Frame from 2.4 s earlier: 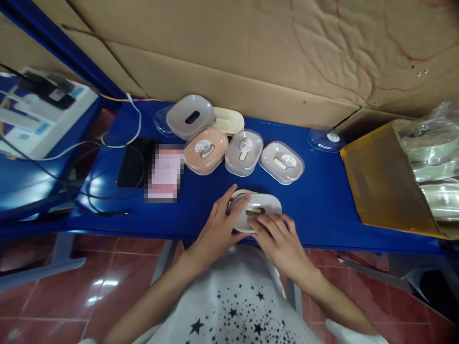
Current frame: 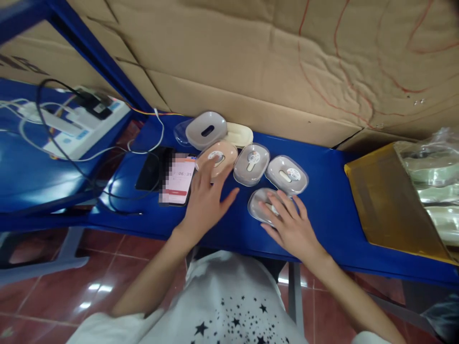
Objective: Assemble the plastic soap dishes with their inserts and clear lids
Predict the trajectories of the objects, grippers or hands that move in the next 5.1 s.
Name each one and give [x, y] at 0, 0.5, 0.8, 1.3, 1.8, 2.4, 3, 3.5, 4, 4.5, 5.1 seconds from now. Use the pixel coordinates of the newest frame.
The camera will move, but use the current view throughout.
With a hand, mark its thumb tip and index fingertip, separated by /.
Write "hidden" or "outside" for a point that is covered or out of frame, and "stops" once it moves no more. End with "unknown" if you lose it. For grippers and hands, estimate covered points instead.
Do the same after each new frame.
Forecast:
gray slotted soap dish insert: [264, 204] [342, 190] stops
clear lid with sticker: [264, 203] [344, 189] stops
cream soap dish base: [239, 135] [239, 135] [239, 135] [241, 149] [244, 224] [240, 213] hidden hidden hidden hidden hidden
gray slotted soap dish insert: [207, 130] [207, 130] [210, 129] [205, 124] [243, 209] [241, 212] [254, 209] [255, 207] [249, 206] [248, 207] [251, 210]
clear lid with sticker: [183, 132] [183, 132] [183, 132] [183, 132] [183, 132] [183, 132] [254, 207] [254, 205] [248, 204] [246, 204] [249, 208]
peach slotted soap dish insert: [218, 159] [268, 172] [276, 167] [279, 165] stops
clear lid with sticker: [218, 157] [269, 169] [277, 167] [278, 162] stops
left hand: [236, 189]/[233, 166] [257, 175]/[262, 156] [216, 145]/[199, 118] [212, 141]/[197, 118] [236, 227]/[246, 204] [219, 175]/[223, 154] [240, 223]/[257, 207] [248, 226]/[260, 207] [243, 224]/[255, 201] [240, 226]/[252, 203] [248, 228]/[253, 208]
right hand: [265, 223]/[258, 204] [271, 198]/[274, 176] [248, 195]/[250, 180] [235, 169]/[234, 155] [259, 239]/[258, 216] [256, 234]/[242, 225] [264, 235]/[266, 215] [265, 227]/[258, 214] [262, 225]/[250, 213] [257, 226]/[250, 212] [259, 230]/[254, 219]

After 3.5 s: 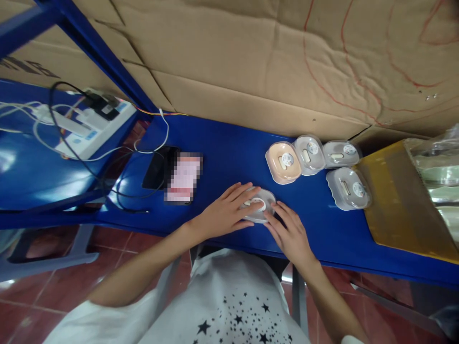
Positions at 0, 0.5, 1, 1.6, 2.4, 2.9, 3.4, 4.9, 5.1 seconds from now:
gray slotted soap dish insert: [259, 205] [253, 204] [252, 205] [254, 208] [256, 207] [251, 205] [246, 153] [238, 142] [238, 142]
clear lid with sticker: [259, 204] [252, 202] [250, 201] [253, 206] [254, 204] [251, 202] [246, 151] [235, 139] [235, 139]
peach slotted soap dish insert: [283, 162] [283, 162] [283, 162] [283, 162] [283, 162] [283, 162] [283, 162] [267, 186] [277, 152]
left hand: [252, 224]/[264, 205] [247, 222]/[259, 199] [244, 224]/[256, 201] [252, 226]/[257, 206] [255, 225]/[267, 197] [258, 224]/[267, 193] [250, 164]/[248, 139] [256, 214]/[256, 189] [243, 180]/[249, 158]
right hand: [269, 225]/[262, 212] [266, 223]/[254, 211] [261, 224]/[254, 211] [263, 229]/[258, 217] [262, 227]/[259, 210] [261, 223]/[259, 207] [274, 207]/[282, 184] [274, 205]/[270, 189] [278, 170]/[275, 159]

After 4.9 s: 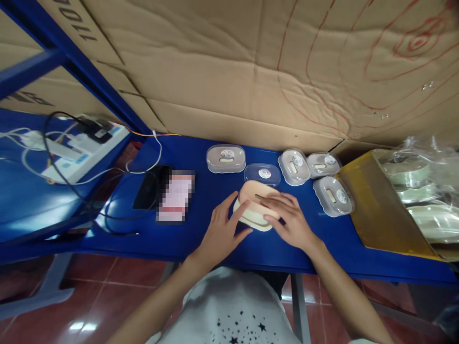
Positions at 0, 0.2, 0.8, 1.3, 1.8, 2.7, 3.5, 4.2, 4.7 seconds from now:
gray slotted soap dish insert: [334, 196] [334, 196] [334, 196] [334, 196] [334, 196] [334, 196] [334, 196] [334, 196] [291, 239]
clear lid with sticker: [336, 195] [336, 195] [336, 195] [336, 195] [336, 195] [336, 195] [336, 195] [326, 188] [324, 193]
gray slotted soap dish insert: [226, 160] [226, 160] [226, 160] [235, 161] [226, 157] [215, 158] stops
clear lid with sticker: [226, 157] [226, 157] [228, 157] [205, 146] stops
peach slotted soap dish insert: [258, 199] [266, 166] [264, 167] [267, 174] [263, 164] [254, 166] stops
cream soap dish base: [252, 219] [254, 211] [254, 211] [254, 211] [254, 211] [260, 215] [259, 216] [255, 209] [249, 212]
gray slotted soap dish insert: [294, 167] [294, 167] [294, 167] [294, 167] [294, 167] [294, 167] [290, 166] [285, 159] [285, 159]
clear lid with sticker: [296, 164] [296, 164] [296, 164] [296, 164] [296, 164] [296, 168] [289, 146] stops
left hand: [249, 227]/[247, 202] [235, 194]/[240, 173] [229, 163]/[228, 150] [234, 167]/[235, 161] [239, 182]/[239, 174] [268, 219]/[270, 200] [264, 219]/[265, 206] [252, 205]/[261, 204] [282, 256]/[291, 239]
right hand: [266, 216]/[260, 202] [268, 183]/[263, 172] [261, 186]/[254, 178] [261, 188]/[255, 181] [274, 179]/[266, 166] [294, 177]/[299, 165] [294, 174]/[293, 166] [316, 192]/[327, 179] [315, 212]/[308, 201]

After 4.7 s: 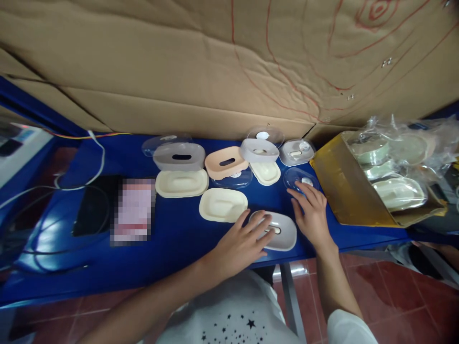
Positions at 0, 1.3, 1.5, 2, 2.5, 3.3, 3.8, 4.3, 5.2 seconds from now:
gray slotted soap dish insert: [275, 230] [235, 186] [235, 186] [237, 189] [236, 189] [227, 226] [220, 231] [225, 228] [227, 225]
clear lid with sticker: [301, 181] [311, 214] stops
cream soap dish base: [223, 204] [223, 204] [223, 204] [223, 204] [227, 209] [223, 221] [220, 229] [226, 225] [229, 223]
clear lid with sticker: [264, 135] [264, 135] [264, 135] [264, 135] [264, 135] [264, 135] [264, 135] [264, 134] [264, 155]
gray slotted soap dish insert: [297, 153] [290, 173] [291, 171] [301, 155] [295, 163] stops
left hand: [267, 250]/[273, 232] [225, 207]/[237, 200] [232, 211]/[243, 203] [231, 212]/[238, 198] [218, 231]/[221, 219] [222, 242]/[221, 218] [216, 251]/[208, 229] [215, 247]/[210, 225] [217, 244]/[211, 214]
right hand: [294, 201]/[287, 191] [285, 177]/[285, 172] [285, 179]/[283, 170] [302, 160]/[302, 152] [289, 178]/[281, 167] [246, 249]/[228, 246] [252, 190]/[240, 177] [275, 146]/[272, 128] [268, 168]/[274, 155]

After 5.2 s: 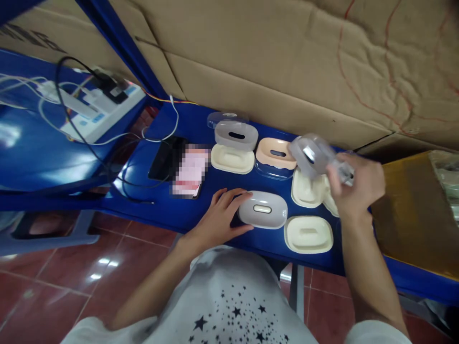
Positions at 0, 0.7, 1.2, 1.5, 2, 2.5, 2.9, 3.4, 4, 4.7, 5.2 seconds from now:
gray slotted soap dish insert: [263, 210] [261, 209] [260, 209] [258, 206] [295, 193] stops
cream soap dish base: [232, 159] [232, 159] [232, 159] [232, 159] [235, 181] [236, 203] [239, 205] [242, 216] [242, 211] [243, 206] hidden
gray slotted soap dish insert: [236, 135] [236, 135] [236, 135] [236, 135] [236, 135] [237, 138] [239, 163] [238, 196] [240, 203] [243, 205] [244, 207]
clear lid with sticker: [225, 118] [225, 118] [225, 118] [225, 118] [225, 118] [225, 118] [225, 118] [225, 118] [225, 118] [233, 127] [245, 205]
gray slotted soap dish insert: [310, 156] [318, 151] stops
clear lid with sticker: [321, 154] [261, 208] [260, 207] [258, 204] [296, 191] stops
left hand: [248, 224]/[252, 195] [247, 224]/[250, 192] [246, 225]/[250, 190] [246, 223]/[248, 188] [240, 198]/[251, 193] [232, 159]/[244, 148] [240, 180]/[245, 171] [236, 218]/[245, 205] [238, 222]/[251, 210] [237, 143]/[232, 113] [239, 224]/[249, 193]
right hand: [325, 168]/[335, 157] [267, 230]/[261, 216] [271, 226]/[255, 215] [273, 224]/[252, 215] [286, 226]/[287, 208] [290, 225]/[283, 217] [249, 229]/[246, 211] [257, 220]/[247, 203] [261, 221]/[248, 209] [259, 227]/[254, 212] [260, 227]/[255, 211]

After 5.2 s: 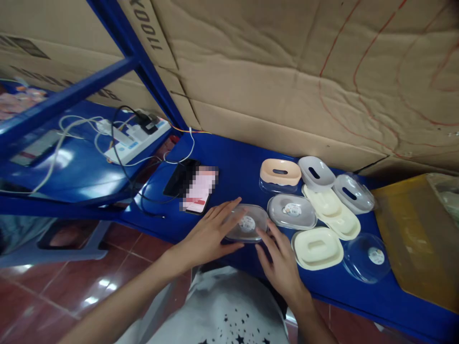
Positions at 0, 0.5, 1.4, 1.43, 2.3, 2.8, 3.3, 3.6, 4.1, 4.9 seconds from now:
cream soap dish base: [317, 248] [317, 248] [317, 248] [317, 248] [317, 245] [256, 245] [256, 221] [251, 230] [249, 233] [246, 237]
gray slotted soap dish insert: [246, 225] [247, 222] [252, 220] [252, 220] [240, 184] stops
clear lid with sticker: [246, 223] [247, 220] [252, 218] [252, 218] [241, 182] stops
peach slotted soap dish insert: [280, 172] [280, 172] [280, 172] [280, 172] [280, 172] [280, 172] [280, 172] [280, 164] [261, 235] [251, 237]
clear lid with sticker: [278, 188] [278, 188] [278, 188] [278, 188] [278, 188] [278, 188] [278, 188] [278, 188] [278, 188] [277, 171]
left hand: [240, 243]/[250, 211] [241, 242]/[249, 210] [248, 236]/[254, 207] [248, 236]/[254, 207] [262, 226]/[272, 204] [253, 248]/[258, 244] [258, 244]/[262, 221] [239, 244]/[248, 222] [242, 251]/[255, 231] [241, 251]/[247, 230]
right hand: [261, 247]/[256, 230] [262, 243]/[259, 227] [264, 241]/[263, 220] [264, 241]/[263, 220] [311, 261]/[309, 249] [316, 243]/[313, 226] [290, 195]/[285, 181] [283, 175]/[280, 171] [275, 264]/[253, 246] [280, 185]/[274, 160]

